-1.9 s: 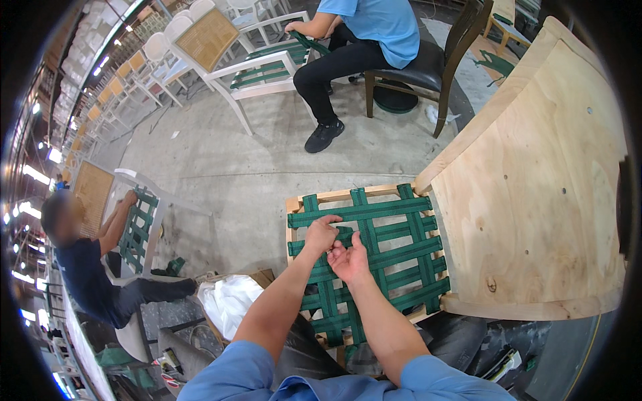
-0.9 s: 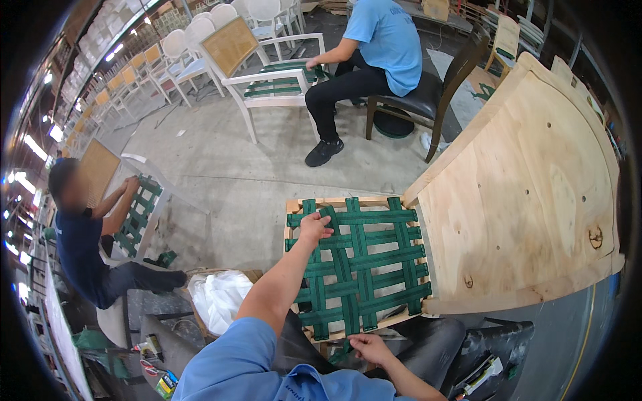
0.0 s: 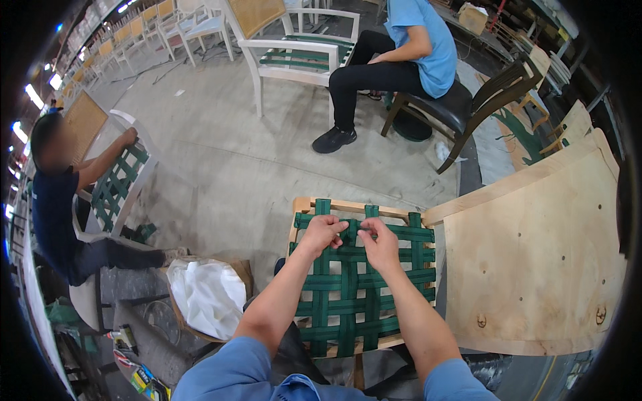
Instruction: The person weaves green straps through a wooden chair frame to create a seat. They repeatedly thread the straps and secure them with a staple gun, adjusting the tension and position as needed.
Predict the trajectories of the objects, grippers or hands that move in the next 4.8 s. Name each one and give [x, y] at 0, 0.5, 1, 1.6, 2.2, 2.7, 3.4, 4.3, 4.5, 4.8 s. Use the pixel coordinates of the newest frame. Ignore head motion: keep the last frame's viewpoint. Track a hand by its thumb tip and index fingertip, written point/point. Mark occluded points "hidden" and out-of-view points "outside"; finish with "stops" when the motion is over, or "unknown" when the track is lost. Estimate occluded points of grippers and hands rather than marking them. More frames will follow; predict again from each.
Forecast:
left hand: [347, 223]/[343, 229] [350, 230]/[349, 227] [343, 224]/[342, 221] [348, 233]/[345, 211] [348, 231]/[345, 207] unknown
right hand: [361, 231]/[364, 225] [357, 230]/[358, 224] [350, 225]/[352, 222] [348, 203]/[349, 203] [348, 205]/[352, 204] [352, 202]/[355, 200] [363, 192]/[364, 195] [470, 397]/outside [480, 397]/[480, 399] outside/[490, 398]

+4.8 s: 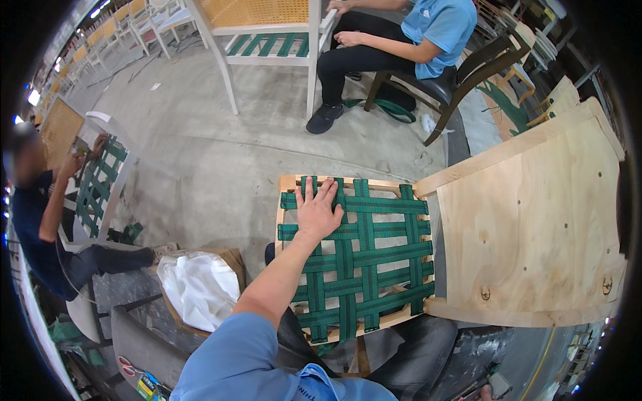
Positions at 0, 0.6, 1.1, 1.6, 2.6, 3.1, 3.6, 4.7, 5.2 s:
green webbing strap: [345, 261] [349, 263] [351, 262] [349, 263] [347, 264] [348, 264] [348, 264] [349, 289] [337, 261]
pneumatic staple gun: [478, 390] [372, 199] [359, 191] [355, 195] [348, 197] [349, 198] [353, 201] [468, 388] [467, 369]
left hand: [338, 206]/[333, 181] [343, 207]/[338, 182] [345, 207]/[339, 182] [341, 204]/[338, 182] [334, 205]/[334, 190] [335, 204]/[335, 189] [334, 205]/[334, 191] [347, 259]/[347, 254] [333, 319]/[329, 318]
right hand: [487, 385]/[493, 378] [364, 176]/[367, 181] [348, 171]/[353, 177] [343, 180]/[349, 186] [336, 181]/[341, 187] [338, 186]/[344, 190] [343, 185]/[349, 191] [493, 376]/[483, 375] [480, 363]/[475, 361]

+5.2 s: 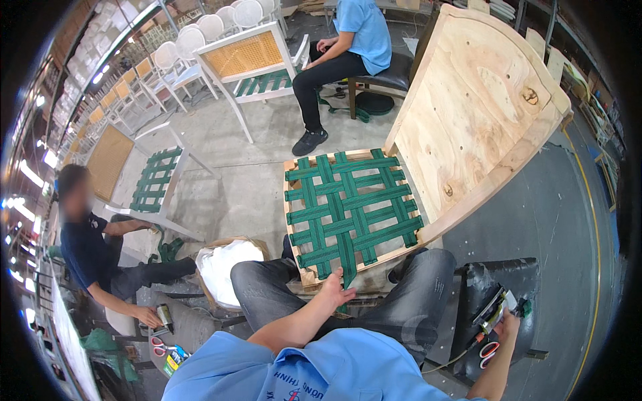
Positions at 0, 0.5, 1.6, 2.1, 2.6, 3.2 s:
left hand: [342, 265]/[342, 273] [354, 258]/[361, 260] [367, 305]/[367, 308] [338, 275]/[347, 248] [341, 273]/[352, 249] [357, 273]/[358, 247]
right hand: [508, 302]/[503, 304] [507, 315]/[506, 314] [352, 258]/[346, 269] [349, 275]/[347, 285] [357, 295]/[362, 303] [356, 288]/[356, 283]

